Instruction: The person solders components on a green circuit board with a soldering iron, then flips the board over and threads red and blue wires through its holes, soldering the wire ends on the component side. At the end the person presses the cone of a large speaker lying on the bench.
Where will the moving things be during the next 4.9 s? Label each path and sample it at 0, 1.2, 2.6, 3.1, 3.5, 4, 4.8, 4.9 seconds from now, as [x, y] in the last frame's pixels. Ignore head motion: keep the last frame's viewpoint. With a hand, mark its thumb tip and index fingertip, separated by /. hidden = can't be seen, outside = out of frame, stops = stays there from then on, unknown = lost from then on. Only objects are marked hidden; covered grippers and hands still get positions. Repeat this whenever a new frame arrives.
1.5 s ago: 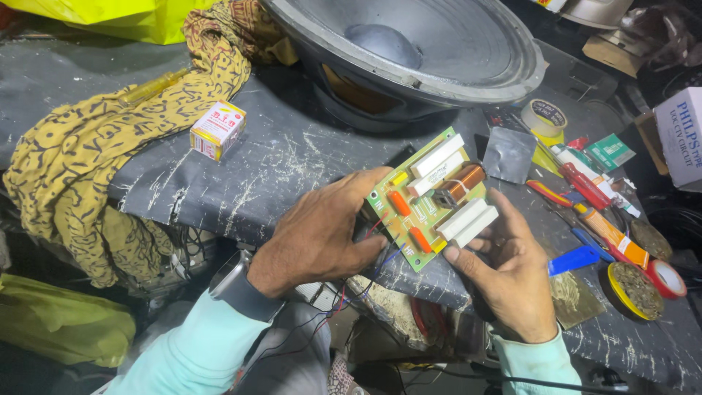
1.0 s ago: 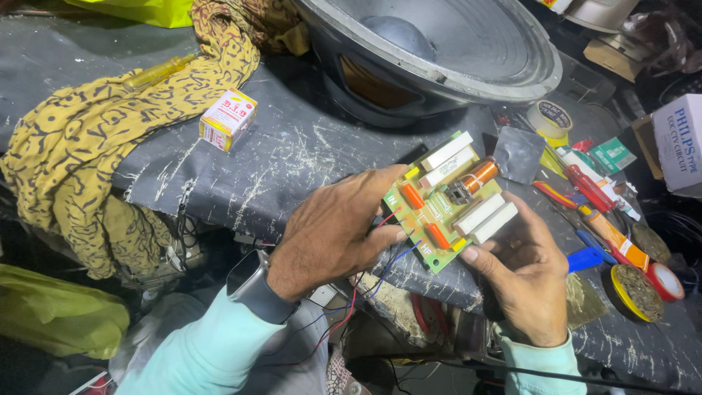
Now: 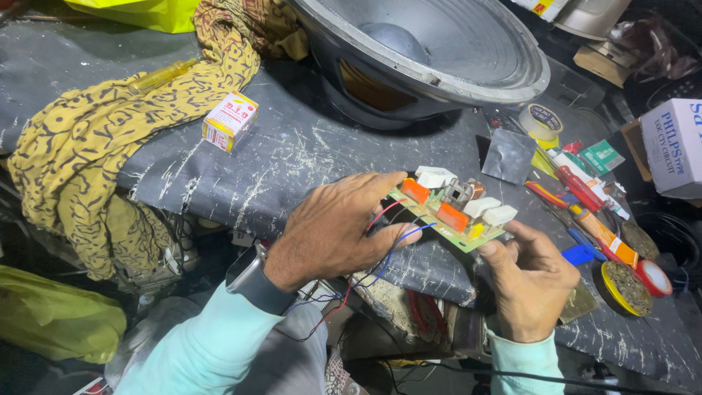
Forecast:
green circuit board with wires: [449, 214] [455, 179] [451, 183] [453, 180] stops
left hand: [416, 237]/[403, 170] [390, 168]/[384, 166] [383, 184]/[389, 177] [390, 190]/[388, 176] stops
right hand: [485, 238]/[505, 219] [504, 193]/[513, 181] [495, 185]/[510, 163] [485, 188]/[506, 156] stops

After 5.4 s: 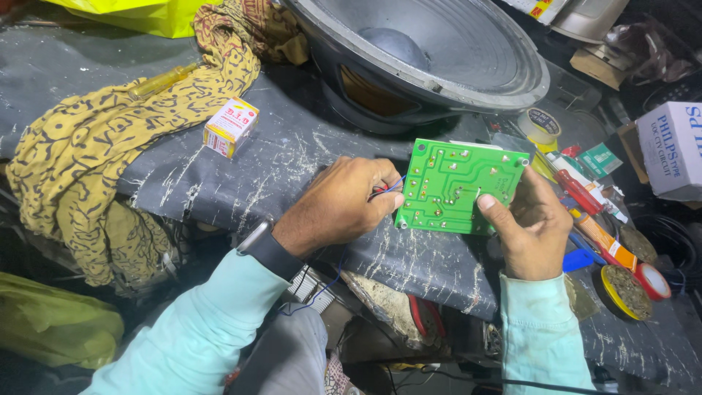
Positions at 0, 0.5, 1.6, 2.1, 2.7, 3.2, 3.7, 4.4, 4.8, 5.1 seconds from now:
left hand: [400, 198]/[392, 186] [397, 196]/[390, 184] [398, 198]/[391, 188] [398, 199]/[390, 188] [400, 198]/[391, 188] [401, 182]/[397, 192] [392, 168]/[391, 181] [392, 195]/[380, 189] stops
right hand: [482, 200]/[506, 159] [531, 188]/[506, 164] [524, 198]/[506, 174] [472, 219]/[497, 166] [477, 220]/[500, 163] [474, 212]/[497, 163] stops

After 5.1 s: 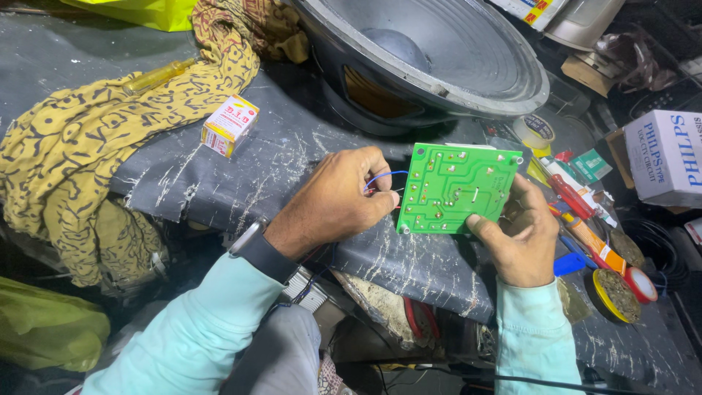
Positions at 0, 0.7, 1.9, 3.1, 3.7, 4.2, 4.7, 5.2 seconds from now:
green circuit board with wires: [457, 189] [460, 186] [463, 189] [464, 189] [463, 188] [464, 190] [466, 193] [485, 208]
left hand: [394, 198]/[378, 191] [403, 195]/[393, 182] [405, 204]/[400, 189] [405, 202]/[399, 192] [406, 202]/[398, 190] [405, 217]/[398, 194] [410, 219]/[399, 195] [412, 238]/[401, 235]
right hand: [474, 219]/[498, 170] [477, 219]/[501, 171] [477, 219]/[503, 172] [466, 225]/[502, 168] [462, 230]/[506, 166] [462, 229]/[504, 167] [471, 226]/[507, 174] [453, 234]/[508, 183]

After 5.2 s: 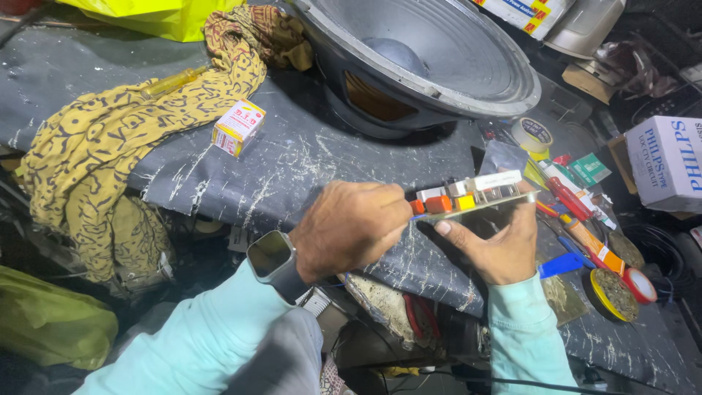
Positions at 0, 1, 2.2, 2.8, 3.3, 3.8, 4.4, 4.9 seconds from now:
green circuit board with wires: [469, 200] [463, 205] [453, 179] [455, 182] [458, 183] [458, 185] [460, 183] [478, 203]
left hand: [401, 225]/[390, 223] [402, 249]/[390, 254] [395, 190]/[390, 173] [398, 192]/[389, 177] [401, 191]/[389, 179] [400, 192]/[389, 178] [400, 193]/[394, 179] [405, 223]/[407, 215]
right hand: [443, 225]/[494, 178] [447, 209]/[519, 156] [467, 201]/[500, 173] [497, 203]/[502, 178] [519, 205]/[504, 186] [516, 207]/[503, 185] [505, 208]/[501, 182] [492, 205]/[512, 182]

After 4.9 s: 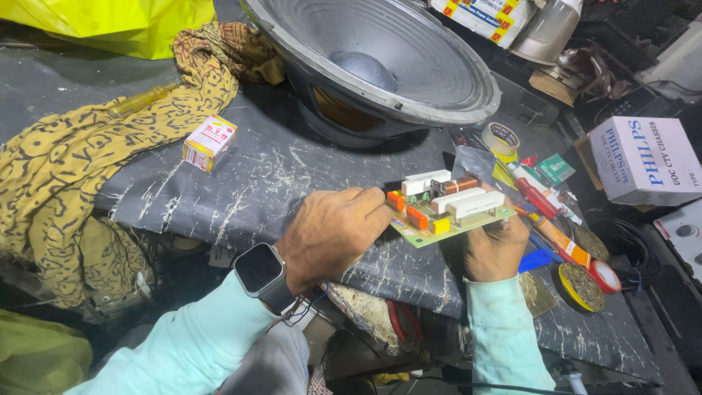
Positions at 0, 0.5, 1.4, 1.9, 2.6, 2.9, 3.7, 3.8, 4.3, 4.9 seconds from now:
green circuit board with wires: [448, 208] [439, 214] [434, 211] [431, 213] [420, 223] [418, 226] [435, 198] [435, 197] [428, 194] [423, 193]
left hand: [378, 231]/[380, 223] [368, 239]/[371, 233] [367, 220]/[368, 216] [355, 223]/[368, 207] [355, 223]/[370, 199] [366, 213]/[371, 195] [370, 204]/[366, 196] [372, 202]/[367, 195] [364, 212]/[378, 170] [351, 208]/[362, 191]
right hand: [463, 209]/[480, 186] [458, 212]/[476, 189] [458, 211]/[468, 195] [467, 219]/[488, 210] [456, 241]/[506, 238] [454, 247]/[493, 248] [462, 216]/[478, 206] [463, 213]/[477, 202] [462, 209]/[473, 198] [457, 208]/[468, 199]

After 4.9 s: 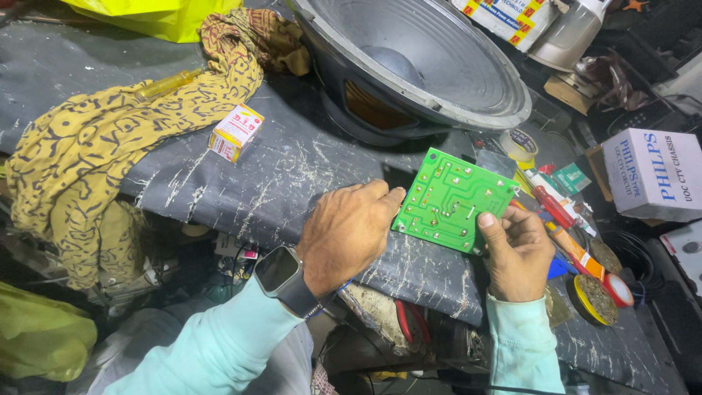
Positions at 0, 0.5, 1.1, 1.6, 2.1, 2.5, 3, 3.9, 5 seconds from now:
green circuit board with wires: [454, 202] [454, 204] [456, 208] [456, 209] [455, 210] [460, 208] [475, 242] [455, 233] [439, 213]
left hand: [384, 214]/[396, 198] [393, 204]/[384, 208] [395, 209]/[381, 213] [393, 210]/[380, 215] [394, 208]/[381, 214] [394, 207]/[383, 212] [407, 223]/[410, 220] [394, 214]/[398, 214] [392, 198]/[392, 202]
right hand: [485, 218]/[495, 210] [486, 223]/[500, 209] [485, 226]/[502, 214] [465, 236]/[498, 215] [470, 231]/[498, 213] [475, 228]/[505, 216] [499, 249]/[528, 262] [473, 239]/[524, 218] [456, 258]/[497, 200]

